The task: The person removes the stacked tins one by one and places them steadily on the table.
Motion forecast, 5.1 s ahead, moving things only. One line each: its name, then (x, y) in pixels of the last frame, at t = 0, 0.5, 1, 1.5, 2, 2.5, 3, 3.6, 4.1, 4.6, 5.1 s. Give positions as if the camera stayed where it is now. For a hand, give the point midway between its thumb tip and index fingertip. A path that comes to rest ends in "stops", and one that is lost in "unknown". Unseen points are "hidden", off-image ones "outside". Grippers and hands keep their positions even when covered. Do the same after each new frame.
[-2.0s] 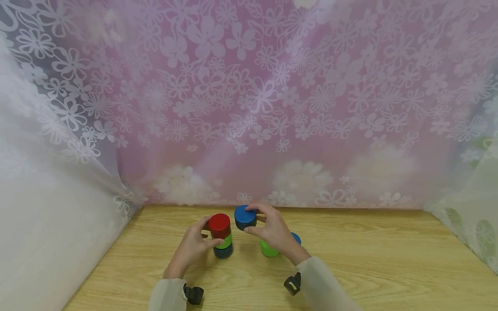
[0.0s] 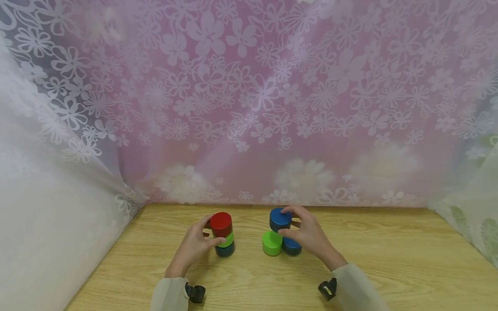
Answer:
blue round tin: (280, 220) (284, 222) (289, 224) (294, 225) (301, 227) (307, 229) (314, 233) (314, 241) stops
right hand: (284, 221) (289, 222) (293, 224) (299, 226) (304, 227) (311, 230) (317, 235) (319, 244) (320, 248) (317, 234) (307, 221)

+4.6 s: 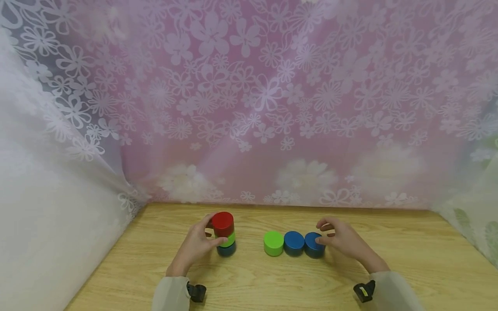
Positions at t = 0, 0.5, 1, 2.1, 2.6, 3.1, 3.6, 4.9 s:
left hand: (230, 225) (231, 229) (232, 234) stops
right hand: (319, 235) (309, 222) (297, 217) (263, 220) (250, 222) (239, 224) (232, 223) (231, 224)

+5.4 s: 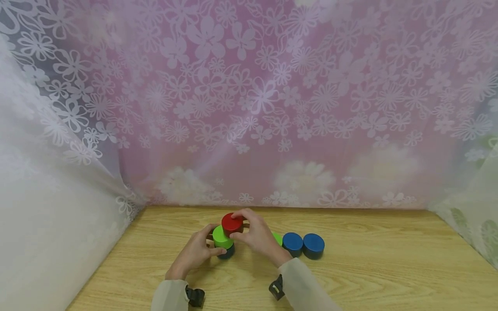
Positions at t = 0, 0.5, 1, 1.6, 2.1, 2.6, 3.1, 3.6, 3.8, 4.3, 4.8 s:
red round tin: (233, 225) (241, 226) (251, 225) (262, 223) (269, 221) (275, 221) (282, 221) (288, 222) (291, 222) (301, 222) (308, 224)
right hand: (235, 225) (243, 226) (253, 225) (264, 224) (271, 222) (278, 222) (284, 222) (291, 221) (294, 221) (303, 222) (310, 224)

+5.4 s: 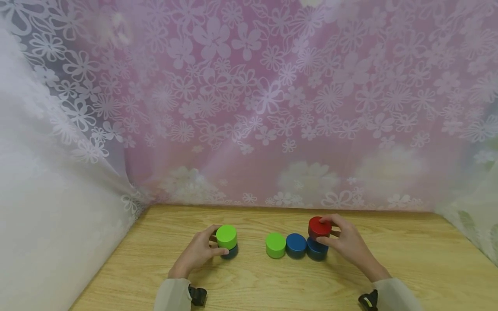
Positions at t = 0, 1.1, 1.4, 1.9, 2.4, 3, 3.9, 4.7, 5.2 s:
red round tin: (320, 229) (331, 233) (338, 236) (339, 246) stops
right hand: (322, 229) (333, 233) (342, 240) (344, 249) (343, 252) (334, 224) (286, 215) (250, 224) (231, 234)

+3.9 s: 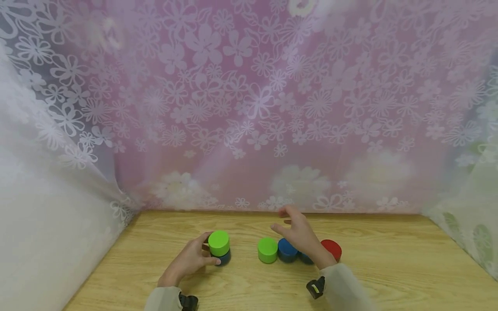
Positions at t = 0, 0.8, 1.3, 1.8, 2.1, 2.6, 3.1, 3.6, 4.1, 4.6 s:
lime green round tin: (219, 243) (219, 243) (219, 243) (219, 244) (219, 245) (223, 239) (235, 232) (244, 228) (254, 228) (265, 226)
right hand: (278, 219) (242, 228) (223, 238) (219, 243) (219, 244) (223, 239) (236, 231) (244, 228) (255, 227) (264, 226)

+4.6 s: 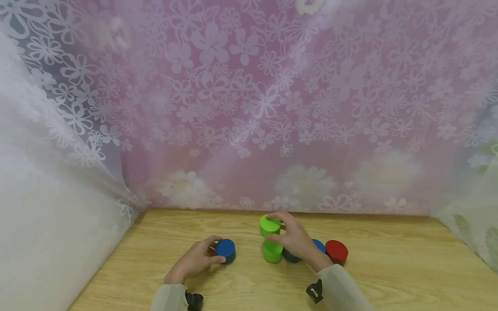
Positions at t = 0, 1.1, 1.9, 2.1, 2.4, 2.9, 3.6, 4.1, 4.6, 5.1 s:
lime green round tin: (270, 226) (290, 226) (304, 225) (308, 225) (313, 225) (322, 227) (336, 230) (343, 233) (351, 236) (359, 241)
right hand: (269, 226) (290, 225) (305, 224) (308, 223) (314, 224) (323, 226) (338, 232) (346, 237) (354, 240) (363, 246)

